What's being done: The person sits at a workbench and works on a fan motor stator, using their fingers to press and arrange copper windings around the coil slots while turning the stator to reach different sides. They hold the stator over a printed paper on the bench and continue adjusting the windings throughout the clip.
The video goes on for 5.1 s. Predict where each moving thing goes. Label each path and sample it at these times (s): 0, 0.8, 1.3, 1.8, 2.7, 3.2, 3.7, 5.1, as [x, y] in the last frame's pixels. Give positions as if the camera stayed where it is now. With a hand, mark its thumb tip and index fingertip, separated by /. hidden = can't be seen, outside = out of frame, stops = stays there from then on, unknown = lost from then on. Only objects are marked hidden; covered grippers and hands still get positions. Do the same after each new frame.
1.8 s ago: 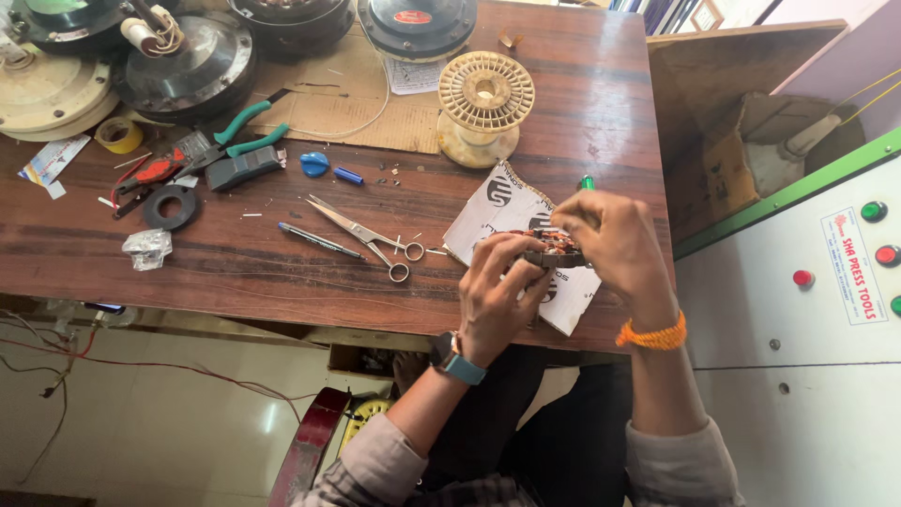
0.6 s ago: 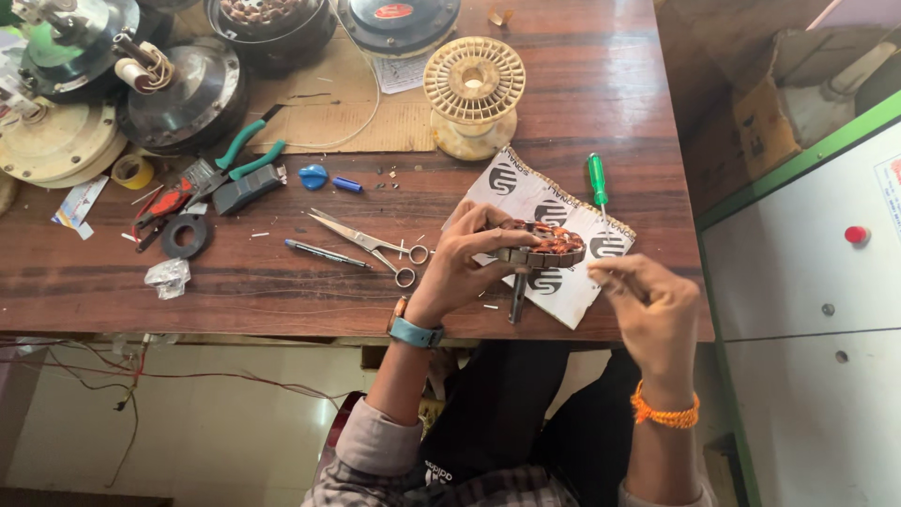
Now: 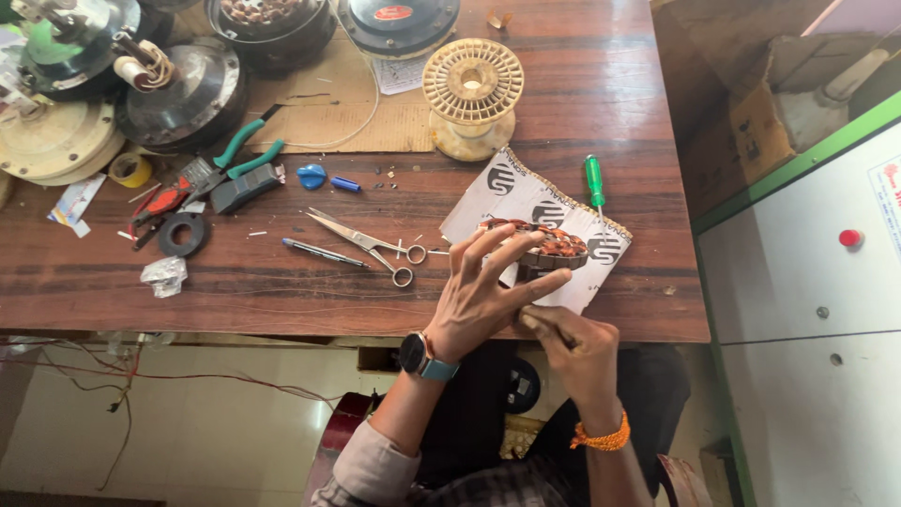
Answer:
left hand: [549, 315]/[562, 278] [541, 267]/[528, 274] [537, 269]/[532, 263] [557, 281]/[555, 245] [544, 280]/[540, 281] [532, 263]/[520, 269] [532, 266]/[523, 268] [564, 285]/[555, 276]
right hand: [530, 319]/[529, 305] [553, 236]/[562, 225] [545, 209]/[547, 205] [579, 295]/[574, 283] [570, 253]/[582, 248] [537, 209]/[547, 208] [521, 187]/[536, 186] [579, 304]/[580, 297]

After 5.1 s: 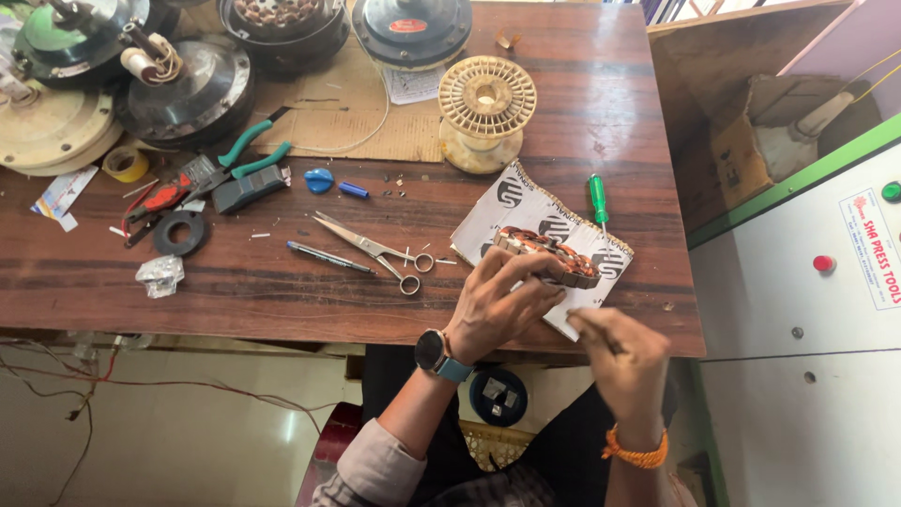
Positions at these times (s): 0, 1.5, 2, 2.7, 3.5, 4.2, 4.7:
left hand: [560, 299]/[552, 289] [555, 284]/[554, 246] [534, 284]/[572, 262] [559, 304]/[563, 290] [559, 287]/[559, 292] [566, 279]/[556, 277] [546, 277]/[557, 235]
right hand: [575, 318]/[575, 310] [590, 250]/[592, 244] [563, 295]/[563, 287] [565, 323]/[567, 313] [577, 299]/[584, 291] [577, 216]/[583, 212] [578, 278]/[587, 271]

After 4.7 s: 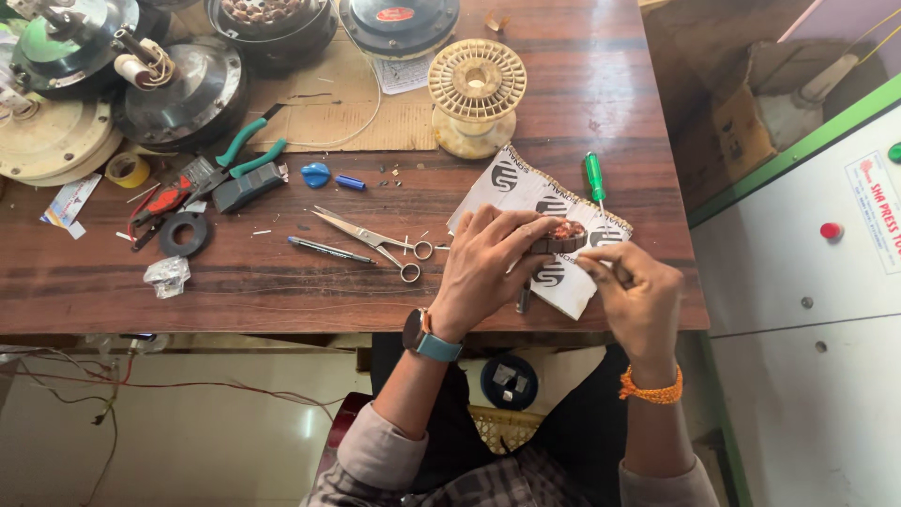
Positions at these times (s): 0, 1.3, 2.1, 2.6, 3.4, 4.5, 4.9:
left hand: [547, 260]/[556, 217] [552, 252]/[538, 256] [552, 254]/[553, 224] [557, 257]/[558, 225] [560, 265]/[540, 264] [561, 262]/[540, 212] [562, 266]/[554, 193]
right hand: [580, 259]/[589, 252] [566, 209]/[575, 203] [581, 236]/[589, 229] [560, 277]/[560, 277] [582, 257]/[589, 253] [568, 191]/[576, 191] [606, 226]/[611, 227]

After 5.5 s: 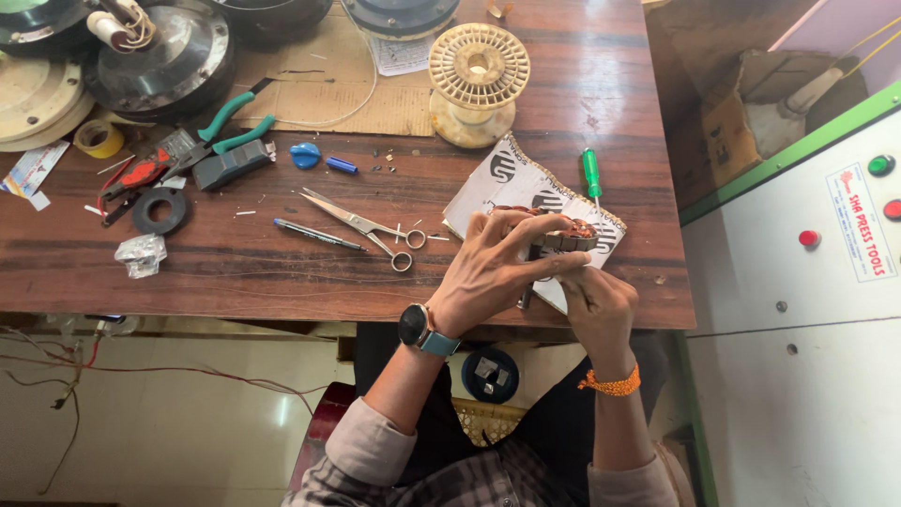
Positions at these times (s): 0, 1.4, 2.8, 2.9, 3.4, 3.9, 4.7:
left hand: [537, 264]/[586, 258] [559, 255]/[538, 196] [543, 260]/[580, 248] [539, 272]/[580, 260] [547, 253]/[538, 252] [562, 264]/[573, 213] [549, 281]/[549, 272]
right hand: [561, 272]/[560, 268] [565, 240]/[573, 231] [557, 283]/[553, 276] [553, 293]/[553, 285] [573, 235]/[583, 227] [585, 202]/[589, 192] [558, 296]/[561, 287]

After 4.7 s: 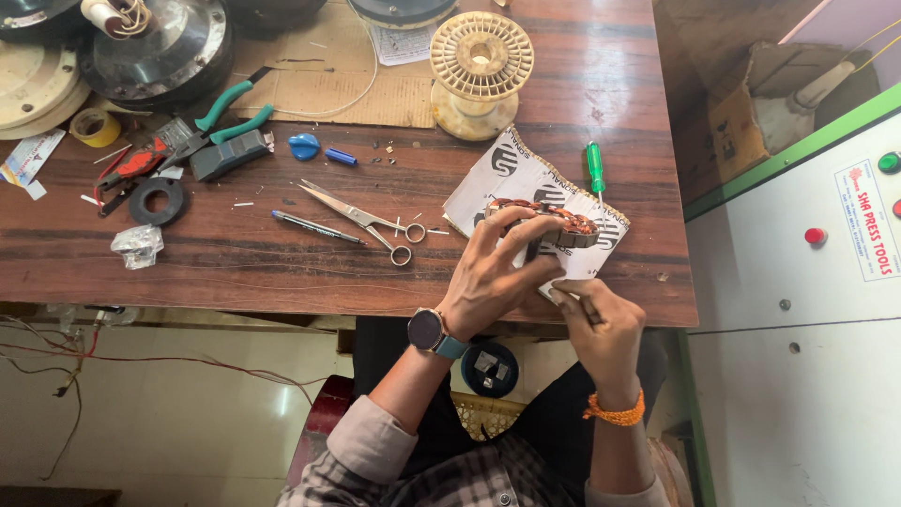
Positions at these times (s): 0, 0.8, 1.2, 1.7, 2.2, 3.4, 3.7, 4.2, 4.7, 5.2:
left hand: [550, 276]/[550, 267] [550, 245]/[536, 248] [558, 250]/[574, 199] [552, 274]/[575, 263] [560, 262]/[566, 242] [546, 245]/[533, 242] [551, 253]/[548, 246] [551, 253]/[566, 214] [532, 252]/[553, 220] [536, 287]/[568, 262]
right hand: [558, 291]/[562, 282] [563, 192]/[564, 189] [627, 250]/[621, 241] [564, 296]/[555, 286] [579, 255]/[584, 250] [568, 211]/[576, 211] [567, 192]/[570, 191] [595, 212]/[602, 205] [541, 262]/[542, 254] [539, 287]/[536, 280]

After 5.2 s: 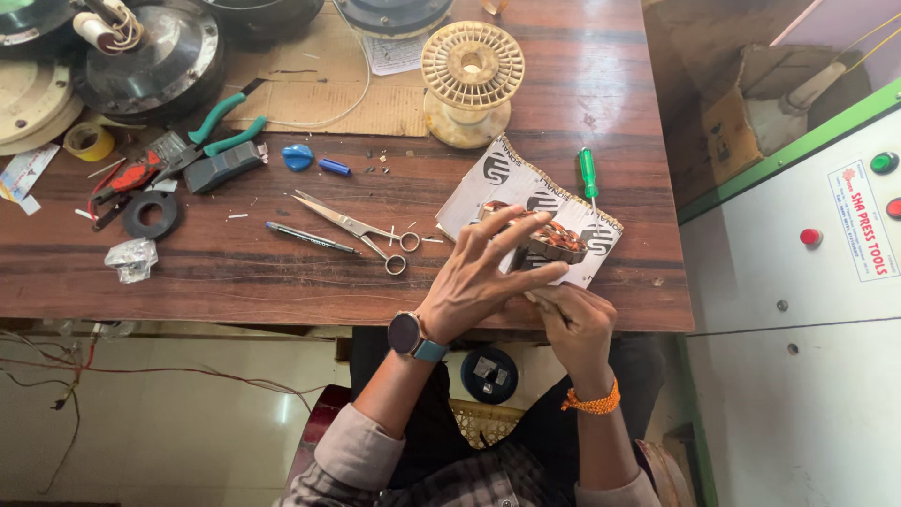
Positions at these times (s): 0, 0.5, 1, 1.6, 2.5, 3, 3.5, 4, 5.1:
left hand: [533, 293]/[564, 267] [540, 276]/[529, 267] [528, 248]/[514, 249] [561, 269]/[563, 230] [539, 259]/[524, 255] [548, 255]/[541, 239] [548, 261]/[569, 236] [550, 289]/[558, 274] [562, 271]/[563, 230]
right hand: [536, 292]/[533, 285] [544, 290]/[545, 282] [551, 207]/[559, 204] [618, 243]/[615, 239] [557, 281]/[561, 273] [567, 199]/[571, 197] [596, 283]/[590, 276] [545, 301]/[550, 290] [584, 215]/[592, 214]

